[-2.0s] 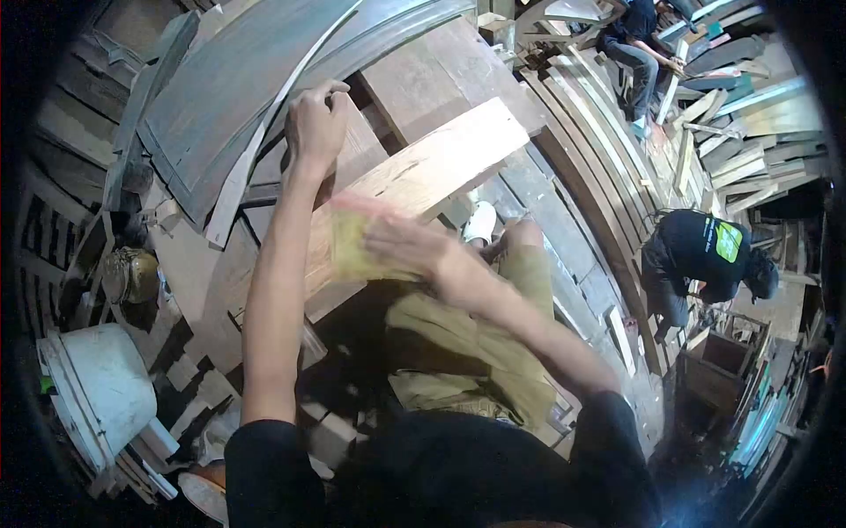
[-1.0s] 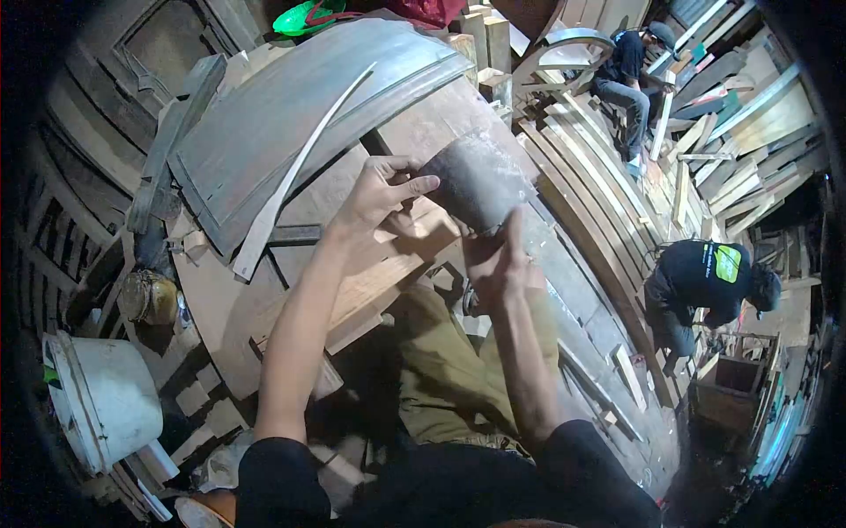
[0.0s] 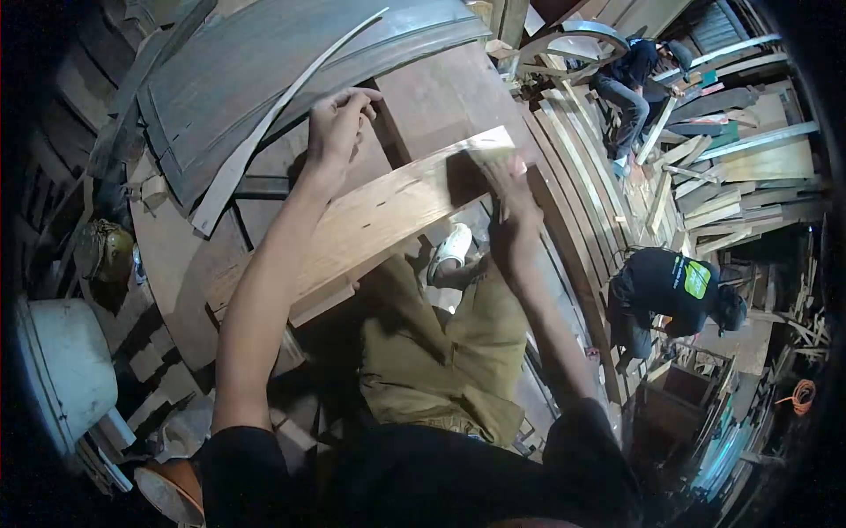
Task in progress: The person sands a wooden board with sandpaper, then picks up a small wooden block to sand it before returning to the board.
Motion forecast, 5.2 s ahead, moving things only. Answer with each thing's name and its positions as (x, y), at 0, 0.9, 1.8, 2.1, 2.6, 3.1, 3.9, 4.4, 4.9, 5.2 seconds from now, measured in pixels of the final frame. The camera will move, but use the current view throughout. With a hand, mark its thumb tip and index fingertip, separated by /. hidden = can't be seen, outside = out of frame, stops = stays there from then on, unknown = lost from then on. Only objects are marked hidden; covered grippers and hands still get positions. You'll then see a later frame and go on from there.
folded sandpaper sheet, yellow back and grey grit: (494, 166) (422, 229) (487, 141) (488, 136) (460, 174) (394, 229) (416, 245) (385, 255) (405, 221) (398, 234)
left hand: (366, 99)/(379, 100) (365, 95)/(379, 100) (331, 90)/(344, 89) stops
right hand: (483, 209)/(463, 181) (458, 229)/(450, 201) (475, 176)/(464, 147) (473, 185)/(468, 149) (487, 205)/(471, 164) (440, 247)/(421, 209) (468, 244)/(457, 214) (433, 258)/(434, 217) (432, 255)/(420, 211) (433, 256)/(412, 221)

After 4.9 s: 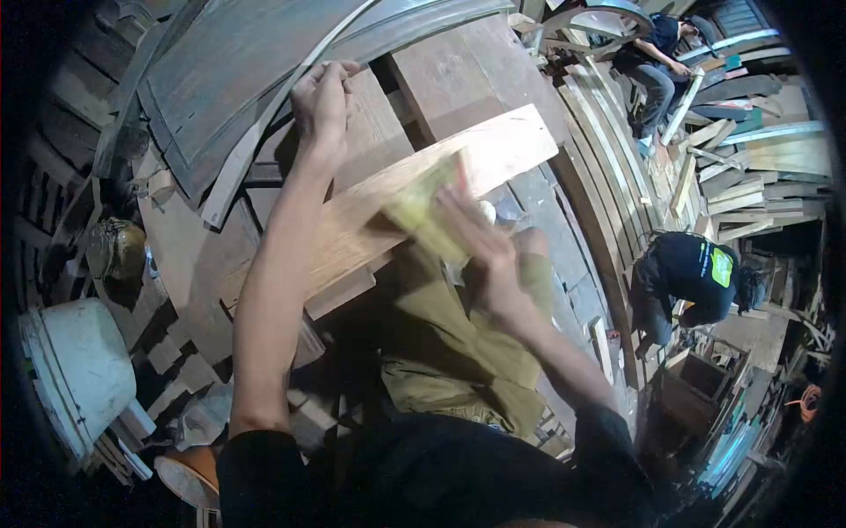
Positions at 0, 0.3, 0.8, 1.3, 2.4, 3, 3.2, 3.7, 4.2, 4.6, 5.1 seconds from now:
folded sandpaper sheet, yellow back and grey grit: (430, 207) (422, 222) (458, 190) (508, 164) (512, 134) (524, 135) (455, 177) (520, 140) (564, 167) (510, 270) (480, 271)
left hand: (340, 70)/(355, 68) (344, 66)/(358, 64) (340, 69)/(356, 71) (341, 73)/(353, 68) (340, 70)/(352, 70) (341, 73)/(354, 73) (348, 68)/(361, 67) (337, 63)/(354, 67) (335, 67)/(349, 69) (360, 66)/(377, 71) (355, 68)/(372, 74)
right hand: (458, 244)/(446, 197) (460, 245)/(437, 207) (480, 235)/(466, 191) (495, 232)/(496, 184) (498, 186)/(494, 147) (514, 185)/(507, 149) (490, 204)/(470, 173) (516, 191)/(519, 144) (546, 188)/(558, 167) (517, 272)/(515, 267) (484, 274)/(486, 262)

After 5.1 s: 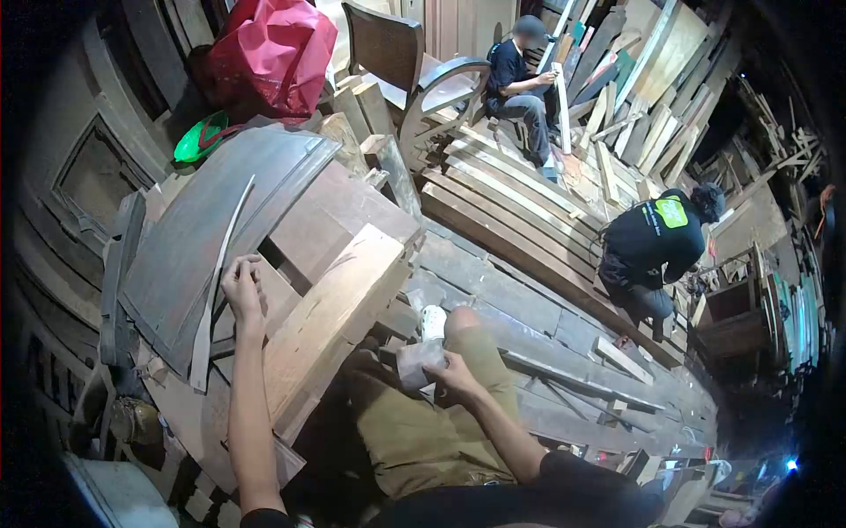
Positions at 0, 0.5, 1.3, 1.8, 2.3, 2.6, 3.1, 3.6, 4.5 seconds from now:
left hand: (245, 258)/(257, 258) (249, 261)/(260, 258) (291, 256)/(265, 231) (291, 268)/(299, 257) (301, 269)/(308, 265) stops

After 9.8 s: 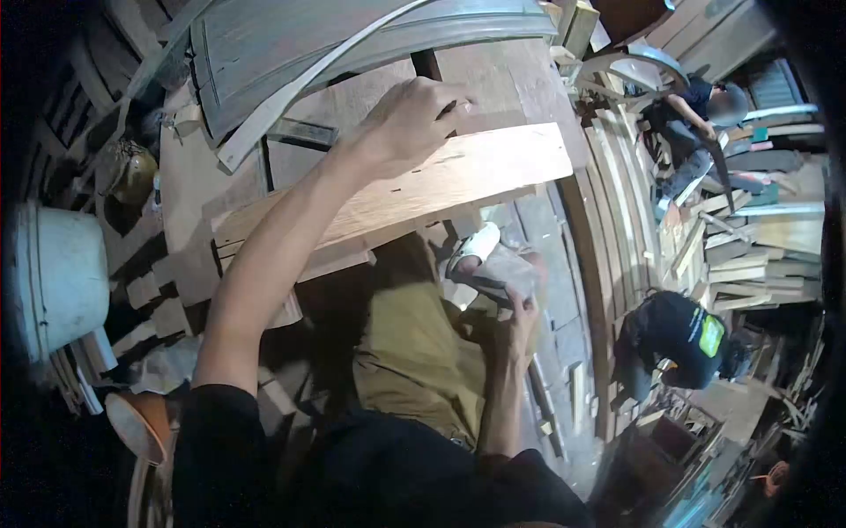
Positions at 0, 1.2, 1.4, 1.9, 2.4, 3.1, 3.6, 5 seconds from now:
folded sandpaper sheet, yellow back and grey grit: (504, 276) (556, 164) (481, 174) (486, 170) (545, 157) (451, 183) (500, 171) (518, 158)
left hand: (468, 111)/(470, 100) (440, 82)/(444, 80) (445, 82)/(448, 78) (443, 86)/(448, 81) (444, 90)/(450, 84) stops
right hand: (505, 289)/(509, 282) (521, 191)/(515, 152) (490, 202)/(483, 164) (489, 204)/(477, 164) (525, 188)/(521, 152) (471, 226)/(446, 184) (497, 213)/(491, 170) (493, 200)/(509, 159)

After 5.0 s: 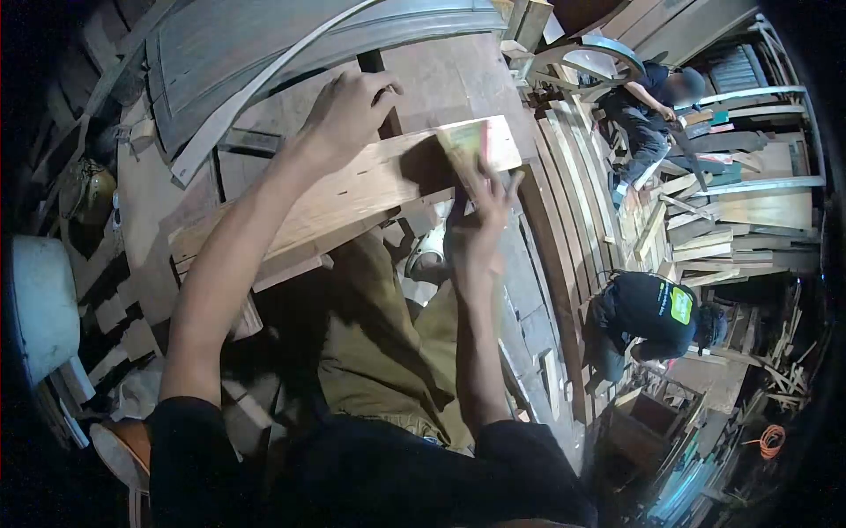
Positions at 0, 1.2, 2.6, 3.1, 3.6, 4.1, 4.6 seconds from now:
folded sandpaper sheet, yellow back and grey grit: (464, 152) (483, 154) (473, 152) (410, 170) (487, 151) (451, 151) (393, 175)
right hand: (441, 195)/(454, 153) (455, 194)/(462, 156) (477, 184)/(466, 158) (419, 209)/(412, 172) (471, 192)/(479, 156) (450, 187)/(448, 151) (436, 197)/(417, 166)

